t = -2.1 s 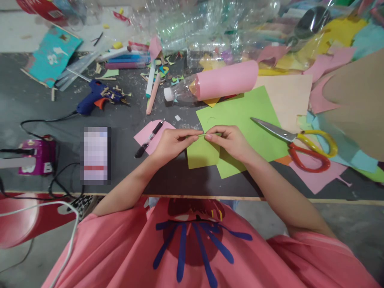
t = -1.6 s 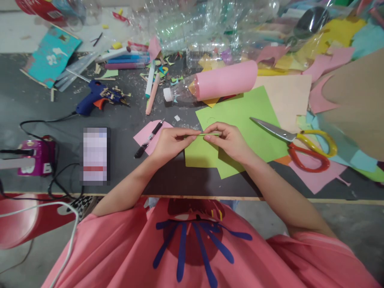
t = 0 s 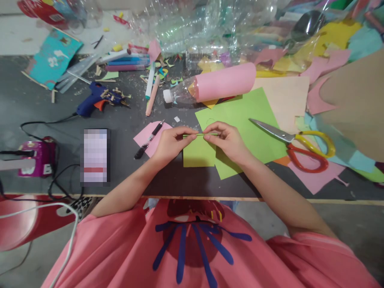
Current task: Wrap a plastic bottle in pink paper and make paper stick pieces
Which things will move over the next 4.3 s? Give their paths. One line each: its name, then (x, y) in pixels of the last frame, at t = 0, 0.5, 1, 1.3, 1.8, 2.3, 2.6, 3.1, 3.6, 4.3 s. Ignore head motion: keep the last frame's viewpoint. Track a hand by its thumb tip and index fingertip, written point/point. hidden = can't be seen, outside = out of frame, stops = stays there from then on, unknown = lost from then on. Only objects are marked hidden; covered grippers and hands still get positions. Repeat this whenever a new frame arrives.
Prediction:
left hand: (196, 136)/(199, 135) (196, 136)/(197, 135) (197, 138)/(198, 140) (200, 140)/(197, 140) (200, 138)/(197, 145) (199, 139)/(200, 143) (200, 140)/(201, 141) (199, 139)/(201, 138) stops
right hand: (202, 137)/(203, 136) (201, 138)/(204, 139) (199, 138)/(203, 146) (198, 139)/(203, 147) (198, 140)/(203, 148) (197, 141)/(202, 146) (198, 142)/(201, 145) (199, 138)/(203, 146) stops

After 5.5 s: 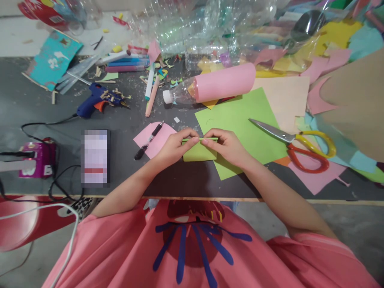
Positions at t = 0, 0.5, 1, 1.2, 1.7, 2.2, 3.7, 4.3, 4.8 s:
small green paper piece: (200, 150) (200, 151) (201, 150) (201, 148) (200, 148) (199, 149) (211, 141) stops
left hand: (200, 138)/(197, 143) (199, 139)/(198, 142) (199, 136)/(194, 144) (198, 139)/(195, 143) (199, 138)/(197, 140) (201, 136)/(193, 145) (202, 149)/(193, 151) (204, 164)/(209, 122) (202, 158)/(204, 119)
right hand: (197, 141)/(204, 145) (199, 138)/(204, 148) (199, 138)/(204, 146) (199, 139)/(203, 145) (200, 137)/(202, 144) (200, 138)/(201, 147) (204, 134)/(206, 137) (203, 136)/(198, 138) (195, 146)/(201, 148)

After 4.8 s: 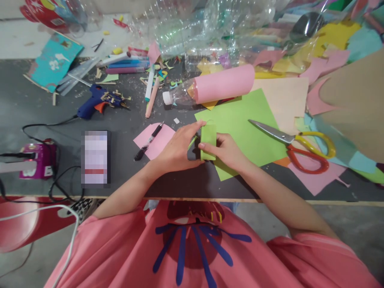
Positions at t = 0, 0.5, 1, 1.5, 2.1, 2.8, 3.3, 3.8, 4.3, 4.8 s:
small green paper piece: (208, 142) (206, 140) (205, 141) (205, 141) (203, 145) (202, 140) (203, 135) (202, 140) (212, 129) (258, 108)
blue hot glue gun: (99, 98) (99, 98) (99, 98) (99, 98) (99, 98) (99, 98) (99, 98) (99, 98) (102, 97) (82, 73)
left hand: (202, 159)/(204, 120) (203, 158)/(202, 119) (200, 159)/(199, 118) (201, 158)/(205, 122) (204, 160)/(202, 120) (202, 144)/(202, 135) (202, 143)/(198, 142) (206, 148)/(197, 144) (120, 114)/(106, 98) (96, 98)/(76, 84)
right hand: (195, 147)/(201, 149) (194, 148)/(200, 153) (195, 147)/(197, 154) (194, 147)/(202, 152) (195, 150)/(203, 158) (199, 141)/(217, 150) (200, 144)/(204, 145) (197, 146)/(207, 146) (209, 132)/(218, 135) (252, 107)/(253, 118)

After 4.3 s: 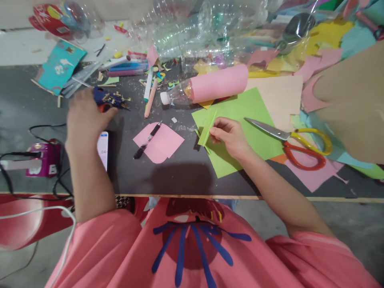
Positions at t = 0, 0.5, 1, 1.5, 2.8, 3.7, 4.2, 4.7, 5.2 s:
small green paper piece: (207, 127) (249, 105) (210, 124) (208, 125) (205, 129) (201, 138) (200, 145) (200, 145) (201, 140)
blue hot glue gun: (102, 98) (83, 77) (161, 108) (168, 116) (171, 119) (165, 113) (164, 111) (140, 106) (112, 100)
left hand: (120, 115)/(106, 100) (97, 100)/(78, 88) (165, 127)/(156, 107) (163, 129)/(162, 112) (163, 131)/(161, 120) (159, 125)/(157, 116) (157, 124)/(156, 111) unknown
right hand: (203, 130)/(213, 133) (243, 104)/(246, 115) (208, 125)/(220, 128) (207, 126)/(219, 129) (203, 130)/(216, 133) (198, 140)/(208, 139) (197, 147)/(208, 146) (198, 147)/(209, 146) (197, 143)/(208, 142)

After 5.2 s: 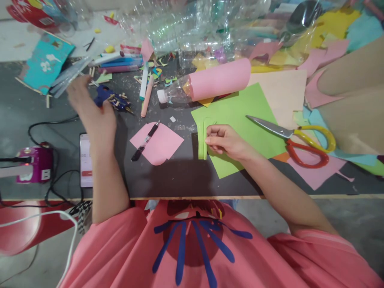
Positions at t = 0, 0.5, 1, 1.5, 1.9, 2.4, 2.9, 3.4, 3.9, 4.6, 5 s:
left hand: (122, 96)/(108, 89) (188, 127)/(195, 120) (189, 128)/(195, 119) (186, 128)/(194, 119) (201, 147)/(197, 140) (191, 139)/(189, 137) (190, 140)/(190, 139) (192, 142)/(196, 142) (195, 141)/(190, 135) stops
right hand: (199, 144)/(210, 142) (197, 137)/(209, 138) (195, 138)/(209, 139) (196, 138)/(207, 140) (201, 138)/(203, 135) (196, 143)/(199, 139) (197, 142)/(198, 141) (194, 144)/(197, 144) (197, 141)/(195, 140) stops

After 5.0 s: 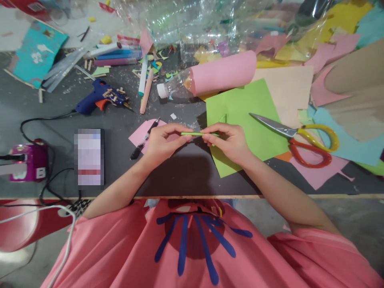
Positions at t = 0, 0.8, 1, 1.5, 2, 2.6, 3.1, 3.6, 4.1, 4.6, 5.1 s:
small green paper piece: (199, 134) (201, 133) (200, 132) (200, 133) (200, 132) (200, 132) (196, 133) (196, 131) (196, 130) (182, 118) (186, 118)
left hand: (195, 138)/(192, 133) (195, 138)/(197, 131) (194, 138)/(195, 130) (194, 136)/(194, 130) (193, 135)/(194, 129) (193, 135)/(194, 131) (194, 134)/(188, 132) (193, 131)/(190, 128) (193, 130)/(190, 129) (177, 117)/(174, 117) (180, 129)/(179, 130)
right hand: (200, 137)/(199, 138) (204, 137)/(202, 128) (205, 137)/(201, 130) (206, 136)/(200, 130) (206, 136)/(201, 130) (207, 134)/(200, 132) (204, 138)/(193, 134) (205, 135)/(193, 131) (204, 133)/(210, 137) (227, 108)/(231, 122) (219, 127)/(227, 136)

